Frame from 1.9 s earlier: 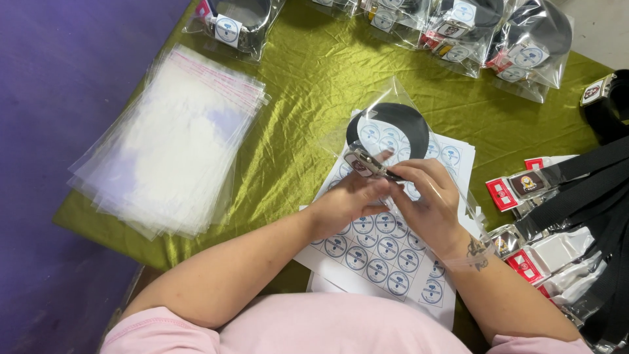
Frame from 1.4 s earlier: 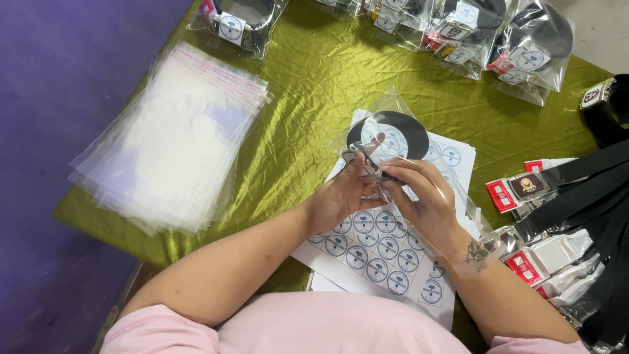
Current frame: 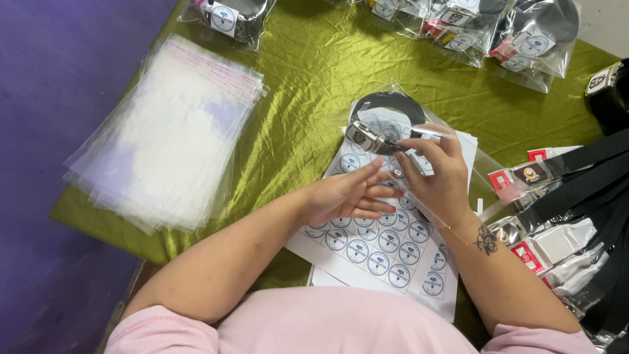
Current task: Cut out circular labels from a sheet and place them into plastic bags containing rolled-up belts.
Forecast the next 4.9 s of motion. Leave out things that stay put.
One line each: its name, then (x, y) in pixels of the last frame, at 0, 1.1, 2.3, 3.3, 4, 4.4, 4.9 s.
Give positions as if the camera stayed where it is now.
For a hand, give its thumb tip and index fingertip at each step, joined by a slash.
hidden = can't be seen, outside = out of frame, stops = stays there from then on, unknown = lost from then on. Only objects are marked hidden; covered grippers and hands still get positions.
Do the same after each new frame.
rolled black belt with silver buckle: (386, 122) (364, 90) stops
clear plastic bag: (423, 152) (409, 113) stops
black-handled scissors: hidden (436, 169) (399, 217) (395, 224) stops
paper strip of round labels: hidden (389, 195) (360, 161) (373, 175) stops
left hand: (377, 157)/(399, 182) (378, 214)/(364, 178) (361, 151)/(363, 142) (373, 173)/(379, 157) stops
right hand: (398, 150)/(402, 139) (472, 169)/(478, 172) (413, 243)/(383, 240) (407, 251)/(382, 239) (398, 253)/(385, 243) (393, 248)/(390, 245) (391, 246)/(392, 247)

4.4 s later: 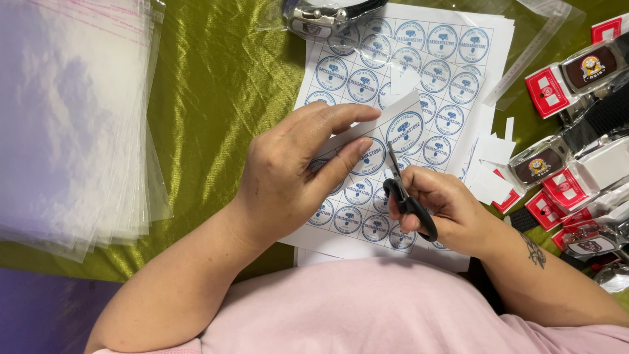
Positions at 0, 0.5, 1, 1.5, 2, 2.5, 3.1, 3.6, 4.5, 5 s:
black-handled scissors: (403, 193) (404, 190) (405, 192) (405, 189) (402, 196) (396, 192) (401, 177) (409, 194) (413, 190) (412, 190)
paper strip of round labels: (367, 150) (366, 151) (372, 159) (373, 163) (359, 171) (340, 172) hidden hidden hidden hidden
single round blue label: hidden hidden hidden hidden hidden (399, 149) (357, 116) (345, 124) (373, 137) (376, 141)
left hand: (367, 142)/(373, 117) (366, 142)/(371, 116) (373, 153)/(380, 127) (377, 158)/(386, 129) (377, 167)/(380, 112) (369, 163)/(395, 119) (356, 121)/(344, 114) (356, 120)/(365, 115) (377, 145)/(355, 146) (381, 152)/(360, 153)
right hand: (407, 224)/(401, 209) (403, 217)/(404, 209) (407, 220)/(404, 210) (406, 217)/(407, 207) (395, 219)/(407, 204) (389, 216)/(404, 204) (396, 202)/(404, 195) (419, 233)/(391, 203) (422, 223)/(390, 189) (421, 223)/(393, 196)

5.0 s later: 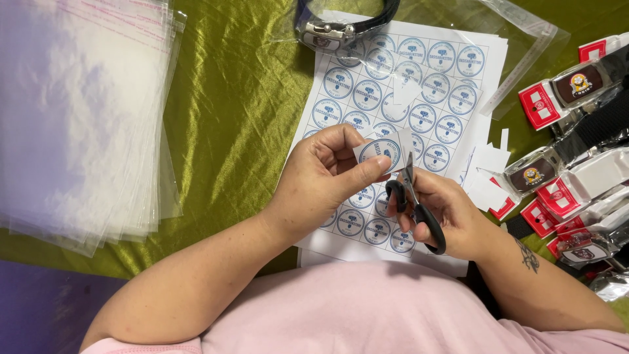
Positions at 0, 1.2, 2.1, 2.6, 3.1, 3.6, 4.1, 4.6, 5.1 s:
clear plastic bag: (426, 44) (426, 44) (426, 44) (426, 44) (426, 44) (426, 44) (426, 44) (426, 44) (429, 7)
black-handled scissors: (413, 201) (408, 192) (404, 198) (404, 194) (405, 191) (397, 155) (412, 142) stops
single round blue label: (379, 154) (376, 151) (373, 169) (373, 168) (373, 169) (376, 129) (526, 112) (526, 33) (404, 19)
left hand: (384, 164)/(364, 165) (382, 161)/(362, 159) (384, 164)/(373, 164) (384, 163)/(375, 161) (384, 164)/(375, 162) (366, 132)/(374, 122) (438, 137)/(446, 134) (363, 72)/outside (349, 75)/(321, 7)
right hand: (421, 233)/(394, 207) (406, 216)/(407, 211) (405, 227)/(405, 210) (398, 216)/(407, 211) (398, 215)/(404, 210) (407, 192)/(414, 151) (545, 126)/(547, 122) (545, 40)/(546, 46) (433, 28)/(424, 20)

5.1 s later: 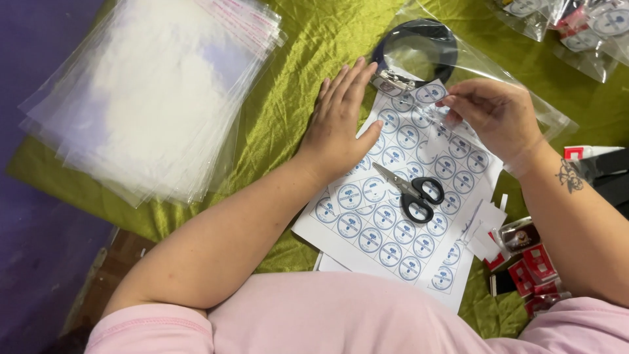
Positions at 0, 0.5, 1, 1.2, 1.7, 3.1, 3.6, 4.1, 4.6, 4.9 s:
rolled black belt with silver buckle: (415, 56) (415, 56) (415, 56) (415, 56) (415, 56) (383, 107) (373, 94) (364, 100) (364, 105) (365, 110)
clear plastic bag: (467, 88) (472, 90) (468, 98) (469, 97) (474, 79) (475, 69) (463, 56) (454, 62) (435, 82) (418, 136)
single round blue label: (429, 93) (405, 86) (399, 93) (391, 95) (398, 92) hidden hidden hidden hidden hidden
left hand: (381, 121)/(374, 66) (380, 123)/(374, 68) (382, 123)/(376, 71) (381, 124)/(376, 72) (384, 126)/(380, 72) (358, 69)/(359, 71) (347, 60)/(344, 58) (335, 51)/(338, 65) (327, 52)/(322, 79) (336, 63)/(325, 92)
right hand: (451, 105)/(446, 99) (426, 87)/(419, 82) (428, 98)/(418, 92) (417, 103)/(412, 97) (499, 114)/(484, 114) (496, 83)/(497, 80) (466, 81)/(471, 80) (455, 86)/(473, 80) (461, 92)/(463, 86) (425, 119)/(448, 103)

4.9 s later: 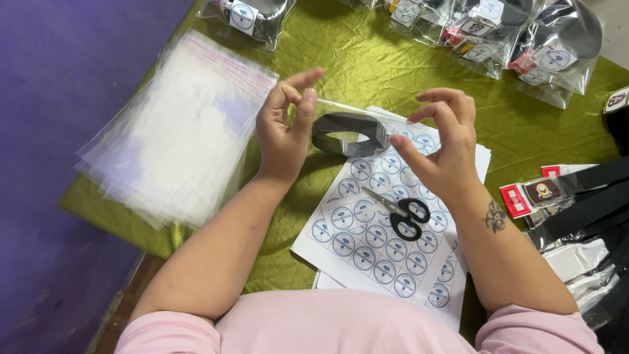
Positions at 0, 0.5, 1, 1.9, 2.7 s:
rolled black belt with silver buckle: (349, 135) (393, 93) (376, 100) (327, 14) outside
clear plastic bag: (354, 128) (389, 90) (374, 99) (326, 26) outside
left hand: (311, 92)/(306, 116) (342, 108)/(339, 78) (351, 111)/(346, 105) (296, 17)/(290, 10) outside
right hand: (392, 134)/(411, 120) (418, 107)/(417, 98) (400, 115)/(388, 108) (409, 98)/(380, 103) (393, 102)/(371, 108)

